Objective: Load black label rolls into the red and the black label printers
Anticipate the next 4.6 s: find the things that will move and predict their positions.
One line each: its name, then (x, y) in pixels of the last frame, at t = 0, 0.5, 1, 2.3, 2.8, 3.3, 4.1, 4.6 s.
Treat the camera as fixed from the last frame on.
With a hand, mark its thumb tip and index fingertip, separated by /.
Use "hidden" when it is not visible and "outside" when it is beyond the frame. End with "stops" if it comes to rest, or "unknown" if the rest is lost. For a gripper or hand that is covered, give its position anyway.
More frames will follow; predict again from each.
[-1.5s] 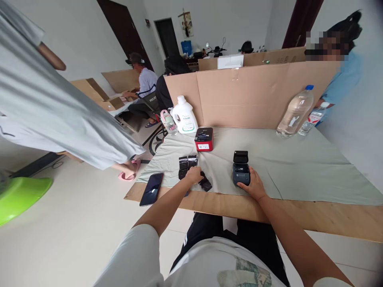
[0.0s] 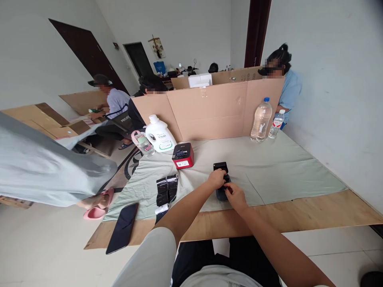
black label printer: (221, 183) (221, 183) (221, 183) (222, 187) (220, 182) (256, 150) (260, 154) (260, 154)
left hand: (223, 181)/(226, 176) (222, 173)/(222, 173) (216, 166)/(218, 165) (222, 203)/(218, 178) (220, 207)/(217, 193) (221, 223)/(225, 206) (166, 161)/(168, 160) (178, 151)/(182, 151)
right hand: (228, 190)/(223, 186) (228, 190)/(223, 187) (231, 188)/(225, 186) (223, 200)/(225, 176) (214, 192)/(225, 175) (250, 156)/(262, 147) (213, 155)/(217, 146) (187, 159)/(188, 153)

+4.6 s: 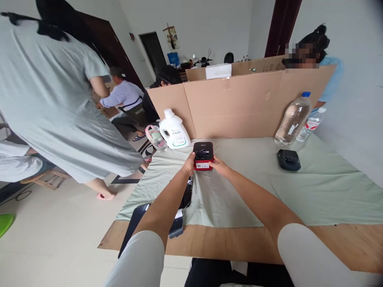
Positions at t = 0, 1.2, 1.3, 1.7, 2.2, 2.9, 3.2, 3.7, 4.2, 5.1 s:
red label printer: (203, 155) (245, 189) (245, 188) (246, 189) (246, 189) (246, 190) (245, 185) stops
black label roll: hidden hidden hidden hidden hidden hidden (246, 189) (251, 190) (251, 192) (162, 204)
left hand: (195, 150)/(198, 150) (226, 187)/(231, 183) (226, 187)/(230, 184) (236, 187)/(235, 174) (234, 193)/(240, 180) (236, 187)/(234, 167) (242, 172)/(235, 159) (253, 187)/(251, 185) (251, 187)/(251, 180) (166, 191)/(169, 183)
right hand: (205, 160)/(206, 153) (249, 181)/(257, 177) (245, 186)/(256, 178) (248, 200)/(260, 183) (251, 202)/(262, 189) (250, 201)/(261, 189) (253, 203)/(261, 189) (255, 209)/(260, 193) stops

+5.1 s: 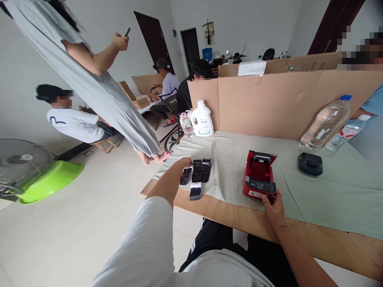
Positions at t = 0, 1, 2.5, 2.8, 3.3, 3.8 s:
black label roll: (206, 170) (243, 182) (258, 177) stops
left hand: (189, 167)/(192, 162) (242, 181)/(246, 175) (259, 178)/(265, 172) (257, 178)/(263, 172) (258, 178)/(261, 175) (256, 170)/(263, 174)
right hand: (263, 194)/(271, 187) (257, 197)/(266, 180) (260, 190)/(259, 183) stops

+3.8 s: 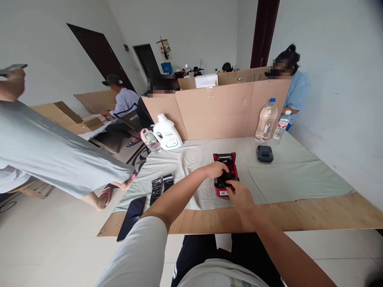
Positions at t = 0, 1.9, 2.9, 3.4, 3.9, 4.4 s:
black label printer: (264, 154) (264, 154) (264, 154) (268, 154) (249, 159) (224, 178)
red label printer: (226, 175) (227, 178) (184, 156) stops
black label roll: (226, 176) (183, 149) stops
left hand: (221, 171)/(229, 173) (222, 193)/(215, 170) (181, 162)/(178, 151) (208, 202)/(210, 187) (208, 210)/(211, 196) (217, 186)/(220, 177)
right hand: (229, 187)/(225, 181) (233, 192)/(241, 171) (187, 163)/(189, 151) (245, 151)/(255, 142) (245, 164)/(257, 154) (220, 185)/(232, 174)

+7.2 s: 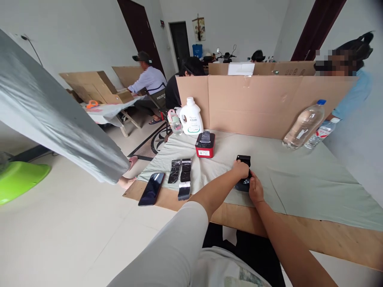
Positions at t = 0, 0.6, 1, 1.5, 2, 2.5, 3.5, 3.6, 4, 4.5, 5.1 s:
black label roll with white center: (184, 191) (184, 191) (184, 191) (174, 199) (242, 173) (245, 173) (244, 173) (244, 173) hidden hidden hidden
black label roll: hidden (204, 170) (195, 187) (198, 186) stops
left hand: (248, 176)/(250, 172) (206, 170)/(208, 165) (196, 184)/(197, 177) (175, 199)/(178, 194) (243, 174)/(243, 172) (244, 172)/(245, 169) (239, 160)/(243, 154) (239, 161)/(243, 156) (242, 183)/(245, 173) (239, 191)/(245, 174) (235, 192)/(232, 179)
right hand: (252, 178)/(249, 171) (251, 179)/(250, 171) (250, 178)/(250, 171) (250, 178)/(250, 172) (242, 180)/(244, 174) (248, 182)/(244, 177) (244, 186)/(243, 180) (245, 186)/(244, 181) (244, 187)/(245, 180) (245, 191)/(243, 173) (233, 183)/(246, 170)

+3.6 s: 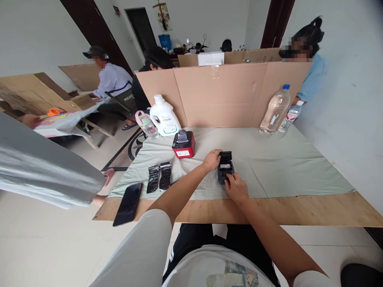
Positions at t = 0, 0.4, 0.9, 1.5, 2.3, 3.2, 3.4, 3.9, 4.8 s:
black label printer: (226, 169) (227, 171) (226, 171) (225, 169) (267, 143) (268, 147) stops
red label printer: (184, 144) (184, 144) (184, 144) (184, 144) (184, 144) (192, 143) (210, 148) (228, 171) (228, 171)
left hand: (219, 156)/(222, 151) (224, 178)/(226, 167) (223, 186)/(226, 167) (219, 187)/(215, 175) (219, 192)/(221, 181) (185, 143)/(187, 141) (202, 150)/(202, 145) (220, 172)/(216, 166) (216, 175)/(220, 159)
right hand: (227, 180)/(226, 175) (227, 181)/(226, 174) (229, 185)/(224, 168) (216, 179)/(227, 163) (260, 149)/(275, 141) (200, 144)/(198, 139) (221, 153)/(217, 146) (240, 182)/(239, 170) (233, 176)/(238, 165)

